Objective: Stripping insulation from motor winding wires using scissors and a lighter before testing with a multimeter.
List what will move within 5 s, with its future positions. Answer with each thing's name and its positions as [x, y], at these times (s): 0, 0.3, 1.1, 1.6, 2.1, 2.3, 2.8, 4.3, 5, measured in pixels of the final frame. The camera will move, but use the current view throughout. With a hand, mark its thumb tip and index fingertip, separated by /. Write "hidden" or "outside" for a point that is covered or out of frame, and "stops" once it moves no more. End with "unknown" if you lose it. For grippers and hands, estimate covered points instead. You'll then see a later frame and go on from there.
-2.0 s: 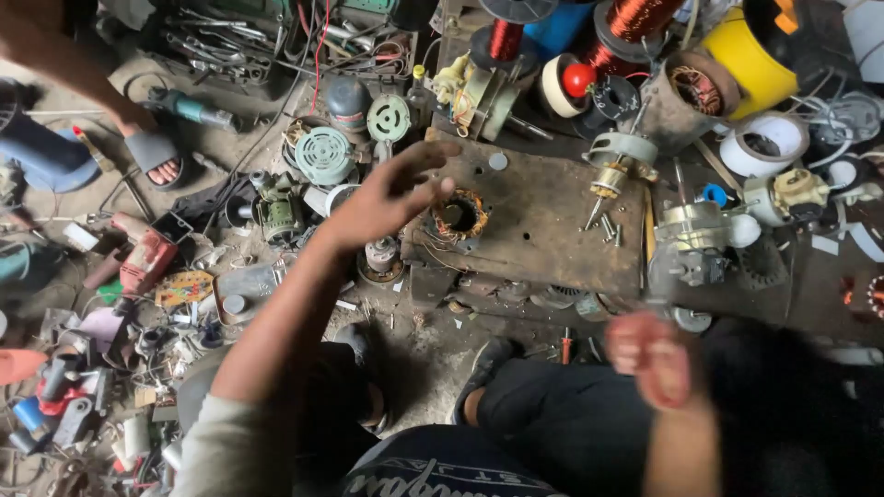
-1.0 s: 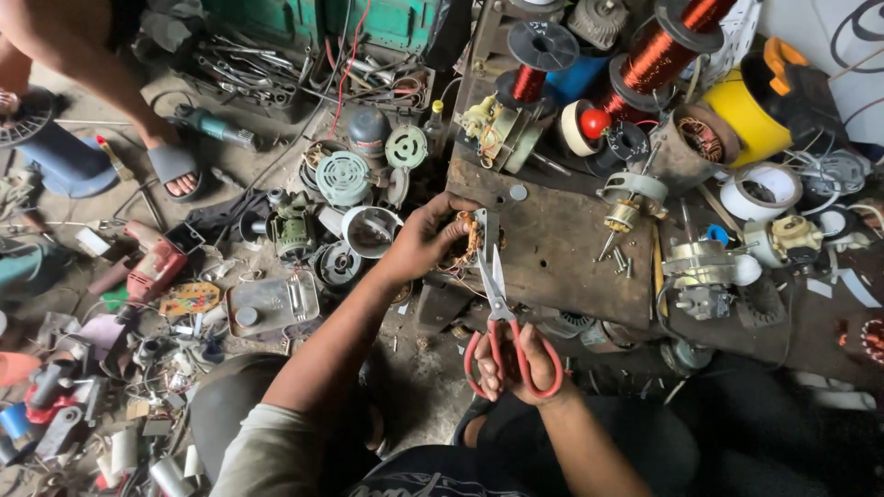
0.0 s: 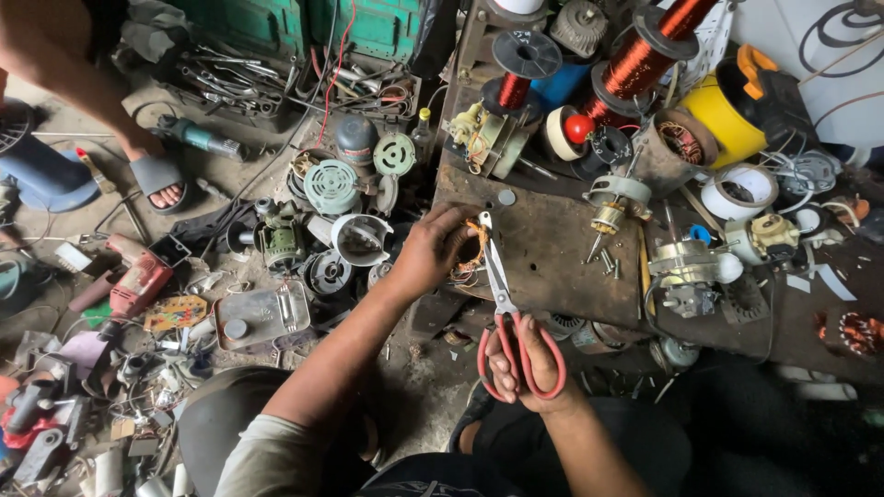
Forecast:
red-handled scissors: [507, 313] [513, 308] [550, 314] [527, 325] [504, 322] [508, 320] [508, 307] [543, 247] [537, 234]
small square motor stator with copper windings: [468, 244] [470, 243] [484, 258] [480, 256] [480, 256] [481, 257] [483, 261] [473, 248] [464, 261]
left hand: [473, 232]/[478, 212] [474, 231]/[479, 207] [491, 253]/[499, 230] [487, 251]/[493, 226] [493, 250]/[495, 227] [490, 250]/[495, 227] [493, 254]/[498, 234] [484, 255]/[501, 235] [459, 310]/[476, 252]
right hand: [533, 320]/[496, 351] [541, 314]/[503, 324] [587, 317]/[527, 356] [557, 331]/[512, 365] [509, 337]/[485, 357] [521, 327]/[494, 369] [524, 310]/[498, 355] [539, 272]/[559, 274] [477, 287]/[478, 251]

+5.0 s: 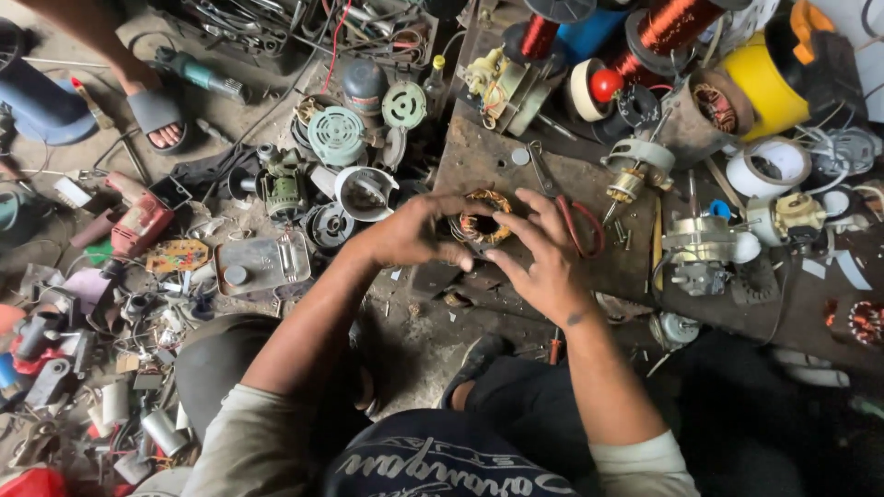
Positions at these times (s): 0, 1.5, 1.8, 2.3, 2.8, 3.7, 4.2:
red-handled scissors: [559, 196] [537, 288] [543, 309] [622, 277] [539, 295] [533, 297] [520, 290]
left hand: [472, 273]/[492, 212] [476, 248]/[473, 171] [476, 247]/[473, 171] [477, 247]/[471, 169] [486, 254]/[476, 181] [498, 253]/[477, 183] [494, 257]/[478, 181]
right hand: [490, 249]/[495, 212] [568, 297]/[522, 320] [595, 309]/[528, 347] [671, 284]/[594, 315] [576, 301]/[521, 329] [563, 300]/[522, 334] [535, 300]/[512, 327]

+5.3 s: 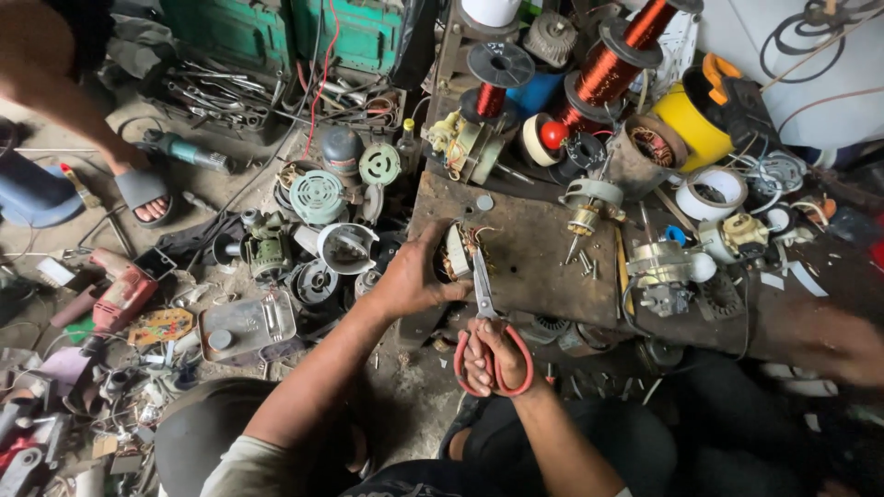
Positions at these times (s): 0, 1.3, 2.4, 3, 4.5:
red-handled scissors: [486, 318] [461, 350] [452, 345] [461, 336] [505, 355]
small square motor stator with copper windings: [457, 251] [419, 277] [411, 274] [418, 269] [437, 285]
left hand: [475, 289]/[454, 220] [448, 296]/[420, 248] [434, 290]/[418, 248] [442, 287]/[418, 247] [461, 329]/[448, 257]
right hand: [486, 320]/[481, 355] [448, 367]/[450, 381] [440, 359]/[450, 388] [446, 351]/[456, 379] [495, 368]/[518, 407]

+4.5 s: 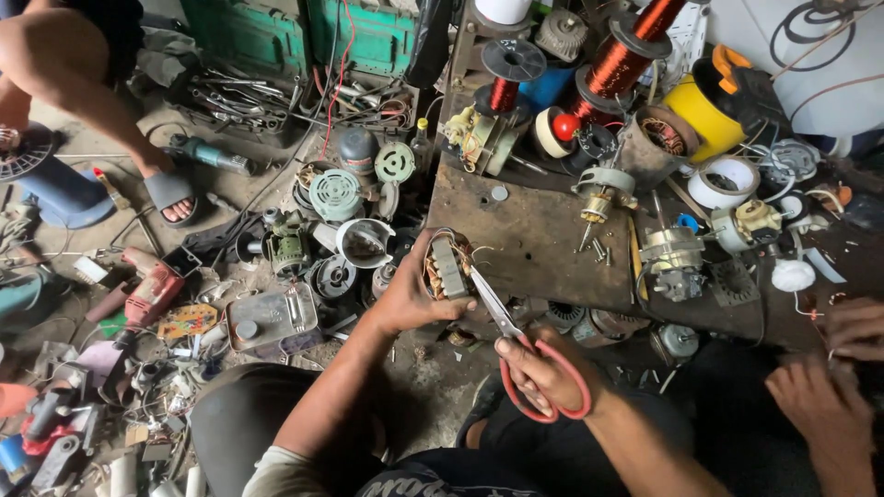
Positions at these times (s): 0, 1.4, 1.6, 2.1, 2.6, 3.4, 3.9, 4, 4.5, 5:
red-handled scissors: [514, 335] [517, 298] [513, 297] [512, 290] [532, 275] [542, 242] [510, 307] stops
small square motor stator with copper windings: [446, 268] [453, 271] [456, 271] [453, 268] [457, 268] [481, 302] [465, 283] stops
left hand: [470, 311]/[456, 241] [495, 311]/[464, 232] [502, 313]/[460, 230] [492, 309]/[450, 229] [477, 301]/[442, 231] [487, 284]/[495, 277] [468, 268]/[456, 250] [463, 268]/[452, 251] [457, 271]/[453, 255] [456, 262]/[462, 269]
right hand: [503, 348]/[527, 386] [518, 291]/[537, 276] [516, 298]/[534, 275] [515, 295]/[536, 284] [494, 284]/[491, 276] [496, 276]/[501, 261] [499, 321]/[530, 293] [500, 326]/[531, 296] [487, 328]/[527, 307] [499, 322]/[529, 316]

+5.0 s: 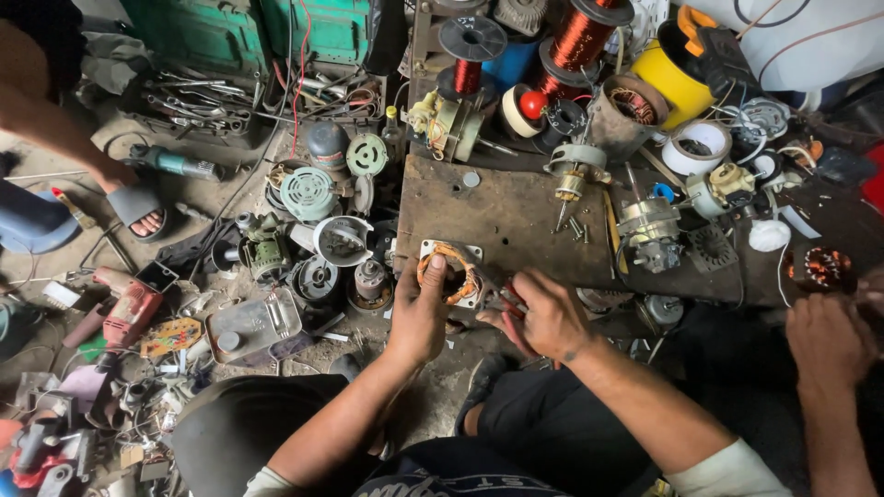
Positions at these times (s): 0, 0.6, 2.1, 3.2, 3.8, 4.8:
red-handled scissors: [500, 295] [504, 294] [538, 228] [530, 236] [530, 236] [546, 295]
small square motor stator with copper windings: [450, 273] [457, 270] [449, 271] [442, 246] [449, 248] [448, 236]
left hand: [438, 253]/[445, 259] [475, 282]/[446, 245] [430, 247]/[449, 253] [449, 249]/[447, 250] [460, 249]/[453, 243] [465, 271]/[455, 254]
right hand: [486, 311]/[516, 302] [486, 315]/[522, 289] [536, 261]/[559, 245] [462, 270]/[469, 263] [467, 271]/[472, 272] [567, 307]/[513, 338]

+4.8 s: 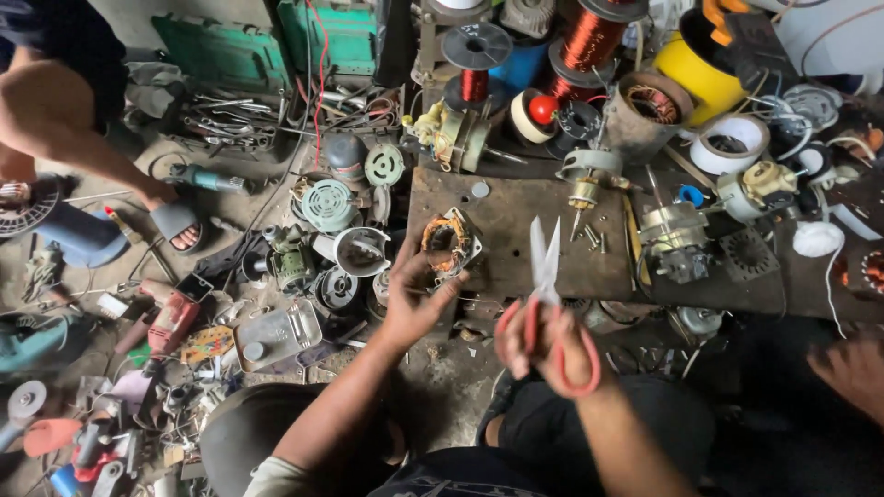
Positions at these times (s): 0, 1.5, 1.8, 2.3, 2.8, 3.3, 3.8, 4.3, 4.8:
red-handled scissors: [546, 300] [474, 321] [474, 324] [464, 335] [470, 342] [477, 336] [475, 336] [475, 332] [491, 336]
small square motor stator with copper windings: [449, 243] [432, 244] [428, 244] [441, 247] [442, 248] [441, 248] [447, 252] [453, 256] [447, 250]
left hand: [467, 277]/[457, 260] [452, 280]/[445, 261] [452, 282]/[442, 264] [459, 287]/[449, 269] [454, 287]/[446, 275] [457, 289]/[445, 275] [462, 290]/[456, 274] [475, 293]/[464, 279] [465, 290]/[455, 279]
right hand: [570, 311]/[518, 344] [499, 316]/[469, 367] [503, 317]/[475, 368] [453, 353]/[457, 359] [485, 348]/[465, 385] [497, 338]/[473, 385] [483, 347]/[470, 383] [456, 344]/[467, 366] [506, 339]/[487, 380]

